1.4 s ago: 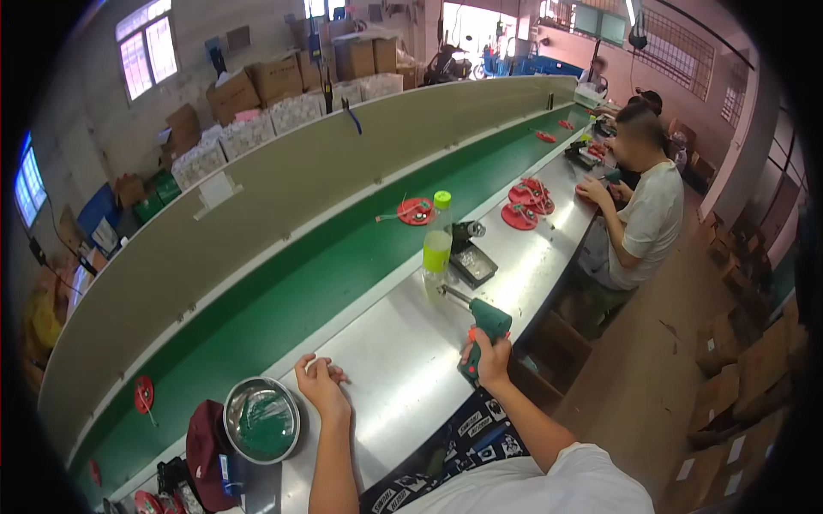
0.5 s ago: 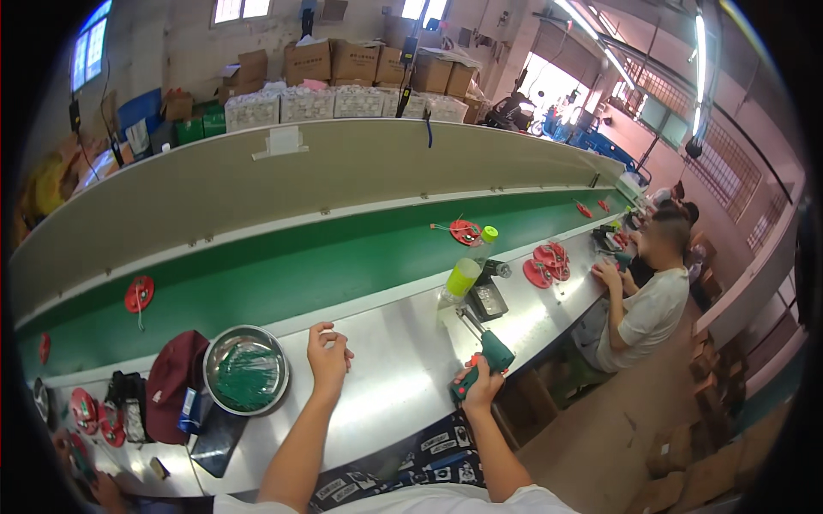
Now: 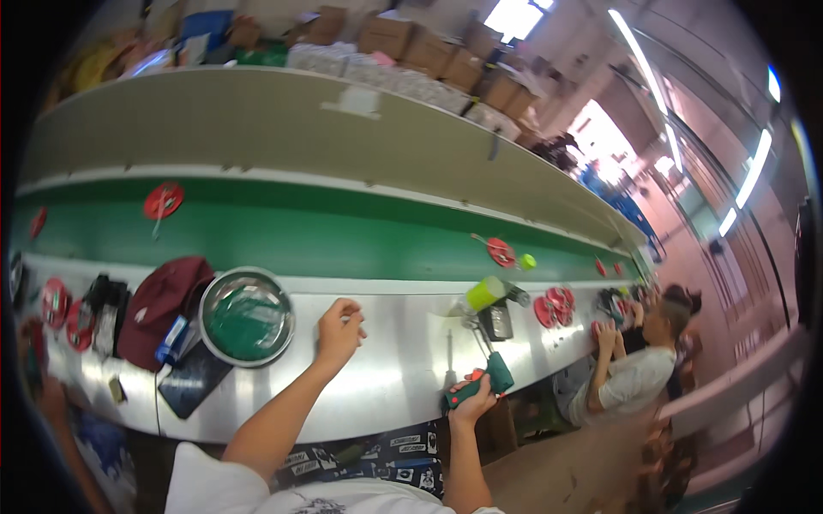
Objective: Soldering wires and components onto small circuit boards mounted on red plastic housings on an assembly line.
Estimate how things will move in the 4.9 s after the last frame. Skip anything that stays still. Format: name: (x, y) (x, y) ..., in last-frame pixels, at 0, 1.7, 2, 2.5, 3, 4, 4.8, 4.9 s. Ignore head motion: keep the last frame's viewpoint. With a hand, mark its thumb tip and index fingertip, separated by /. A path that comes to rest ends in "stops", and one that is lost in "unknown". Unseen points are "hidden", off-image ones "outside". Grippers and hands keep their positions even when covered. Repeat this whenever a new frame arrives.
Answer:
red round housing with circuit board: (163, 200) (163, 200) (163, 200) (163, 200) (163, 200) (318, 204) (364, 360) (363, 361)
left hand: (359, 316)/(359, 310) (375, 306)/(375, 306) (373, 304)/(374, 308) (378, 315)/(379, 313) (381, 322)/(381, 320) (300, 195)/(296, 201) (351, 326)/(346, 322) (350, 325)/(346, 320)
right hand: (489, 374)/(476, 373) (503, 366)/(484, 368) (510, 373)/(497, 380) (501, 371)/(481, 374) (499, 375)/(480, 366) (490, 378)/(474, 372) (492, 375)/(480, 368) (492, 375)/(480, 368)

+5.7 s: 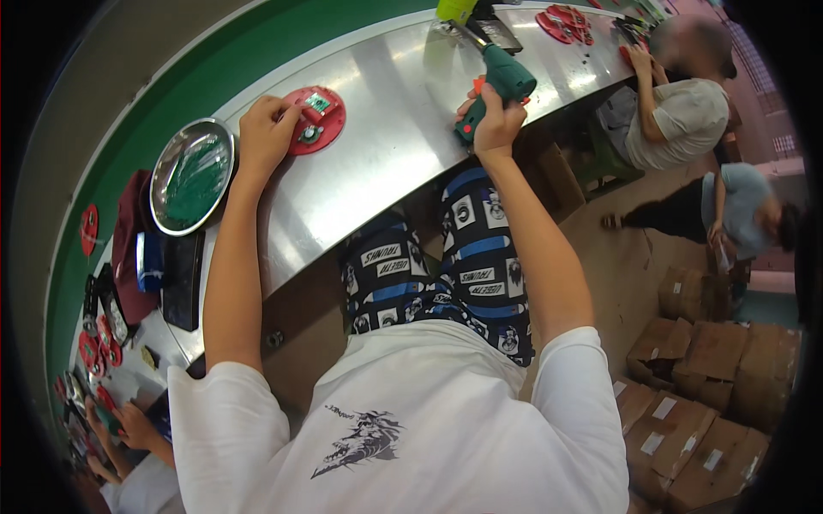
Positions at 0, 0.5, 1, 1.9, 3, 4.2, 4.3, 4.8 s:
green soldering gun: (507, 77) (501, 79) (504, 77) (522, 82) (539, 77) (506, 9) (479, 18) (455, 66)
red round housing with circuit board: (312, 120) (305, 117) (305, 116) (321, 126) (350, 116) (323, 130) stops
left hand: (296, 107)/(293, 108) (289, 106)/(284, 106) (290, 104)/(285, 104) (308, 111)/(305, 112) (337, 104)/(330, 114) (209, 142)/(206, 137) (213, 146)/(210, 146) (221, 148)/(217, 147)
right hand: (486, 85)/(481, 84) (480, 87)/(472, 85) (482, 86)/(473, 82) (501, 91)/(491, 84) (522, 84)/(507, 81) (485, 30)/(469, 26) (469, 40)/(449, 38) (447, 82)/(431, 81)

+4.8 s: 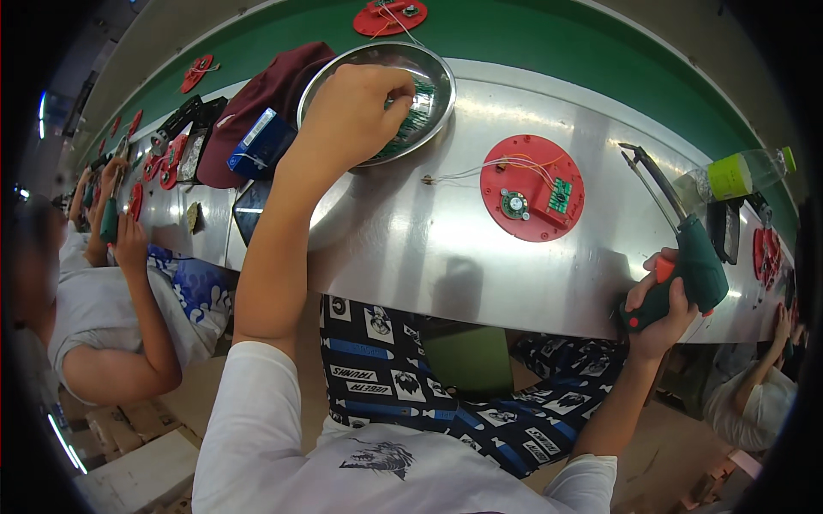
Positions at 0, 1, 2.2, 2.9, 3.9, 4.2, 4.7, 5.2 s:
green soldering gun: (698, 266) (687, 289) (652, 306) (660, 309) (681, 305) (703, 286) (704, 280) (709, 296)
red round housing with circuit board: (531, 188) (531, 188) (544, 193) (546, 196) (555, 202) (559, 205) (576, 207) (573, 108)
left hand: (407, 96)/(403, 89) (410, 83)/(409, 76) (533, 190)/(540, 181) (532, 190)/(539, 182) (532, 194)/(547, 185) (527, 192)/(543, 186) (522, 192)/(535, 180) (546, 83)/(560, 59)
right hand: (678, 277)/(666, 247) (661, 299)/(660, 261) (618, 323)/(618, 302) (634, 329)/(637, 285) (661, 323)/(659, 278) (696, 300)/(672, 275) (694, 285)/(673, 267) (702, 297)/(686, 276)

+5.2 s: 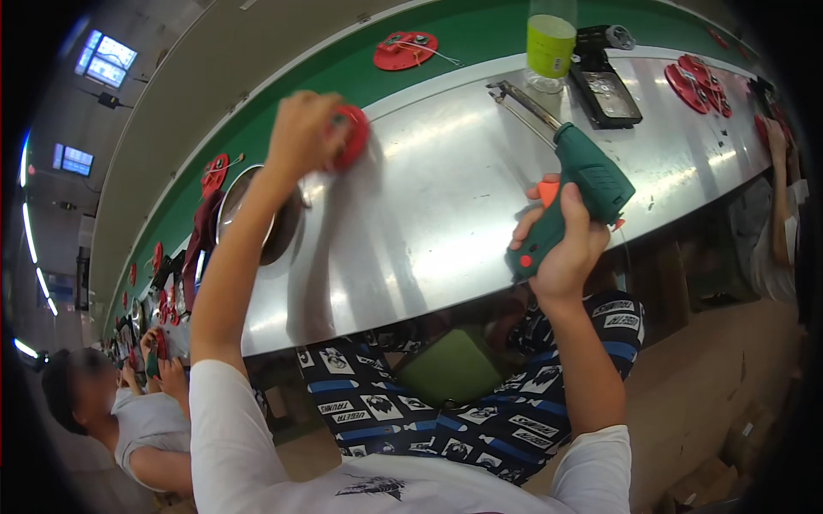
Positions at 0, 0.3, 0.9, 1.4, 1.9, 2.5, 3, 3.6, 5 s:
green soldering gun: (592, 176) (602, 179) (608, 178) (614, 170) (612, 164) (596, 163) (519, 244) (507, 244) (561, 173)
red round housing with circuit board: (341, 137) (520, 8) stops
red round housing with circuit board: (405, 50) (416, 48) (422, 122) (381, 217) (368, 222) (368, 222) (370, 221) (376, 220) (369, 211)
left hand: (343, 125)/(340, 100) (408, 44)/(388, 26) (390, 154)/(404, 126) (351, 213)/(359, 196) (271, 183)/(272, 176) (257, 171)/(258, 167) (336, 221)/(331, 215) (355, 231)/(349, 232) (374, 221)/(364, 216)
right hand: (576, 184)/(550, 179) (577, 186)/(553, 177) (589, 190)/(561, 178) (602, 181)/(568, 171) (604, 175)/(570, 169) (590, 178)/(559, 172) (491, 281)/(493, 229) (480, 288)/(488, 236) (540, 218)/(549, 186)

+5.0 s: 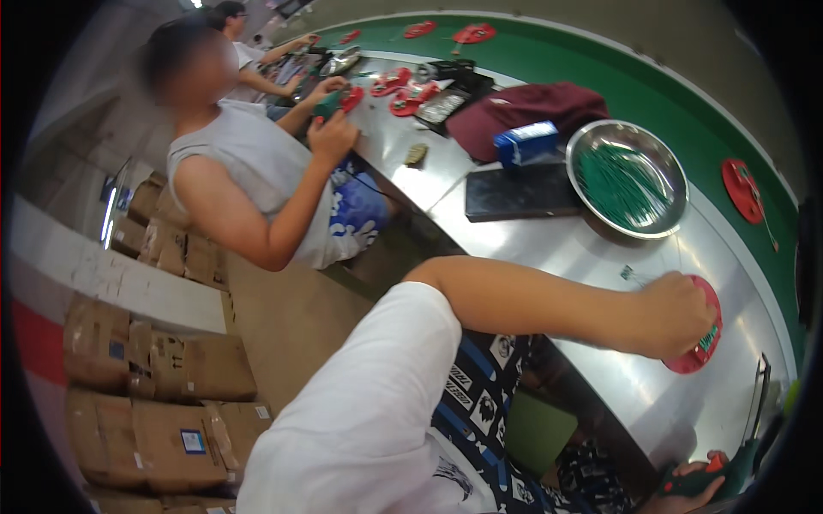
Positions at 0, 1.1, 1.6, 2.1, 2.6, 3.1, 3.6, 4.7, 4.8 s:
green soldering gun: (736, 473) hidden hidden hidden hidden (704, 483) (710, 469) (720, 461) (721, 461)
red round housing with circuit board: (691, 325) (699, 334) (699, 334) (699, 334) (699, 334) (698, 331) (701, 336) stops
red round housing with circuit board: (742, 190) (742, 190) (784, 248) (756, 353) (743, 351) stops
left hand: (685, 336)/(685, 322) (756, 280)/(758, 274) (779, 247)/(775, 238) (751, 340)/(766, 330) (704, 307)/(730, 300) (688, 329)/(698, 326) (693, 328)/(702, 326) stops
right hand: (707, 470)/(728, 468) (721, 489)/(729, 472) unknown

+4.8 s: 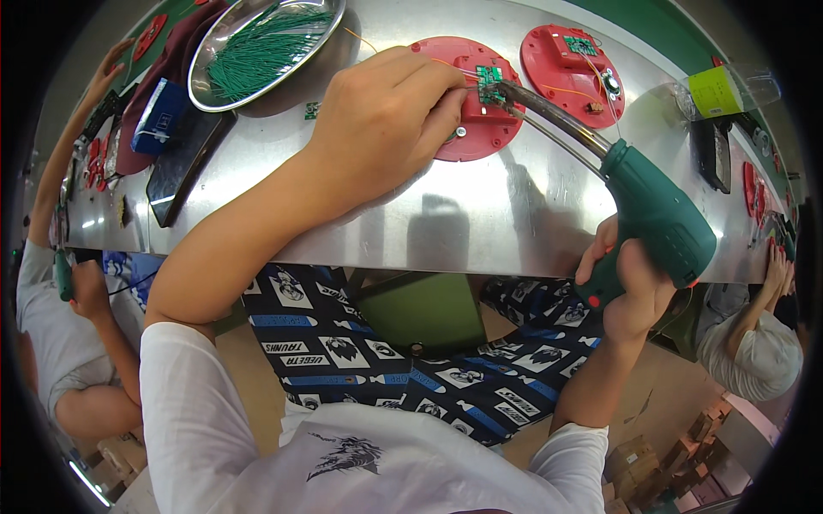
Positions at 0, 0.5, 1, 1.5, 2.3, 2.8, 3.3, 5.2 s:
green soldering gun: (657, 213) (707, 225) (714, 212) (717, 219) (714, 225) (716, 228) (716, 219) (650, 228)
red round housing with circuit board: (464, 98) (464, 99) (474, 102) (486, 99) outside outside outside hidden
red round housing with circuit board: (145, 3) (145, 3) (145, 3) (145, 3) outside outside (449, 114) (439, 108)
left hand: (455, 96)/(460, 82) (451, 98)/(456, 85) (445, 97)/(444, 87) (449, 89)/(446, 74) outside outside (388, 83)/(382, 71) (440, 119)/(443, 110)
right hand: (629, 246)/(624, 193) (690, 240)/(670, 199) (705, 223)/(672, 193) (706, 226)/(679, 198) (703, 226)/(680, 201) (705, 227)/(681, 201) (706, 222)/(683, 196) (606, 259)/(611, 209)

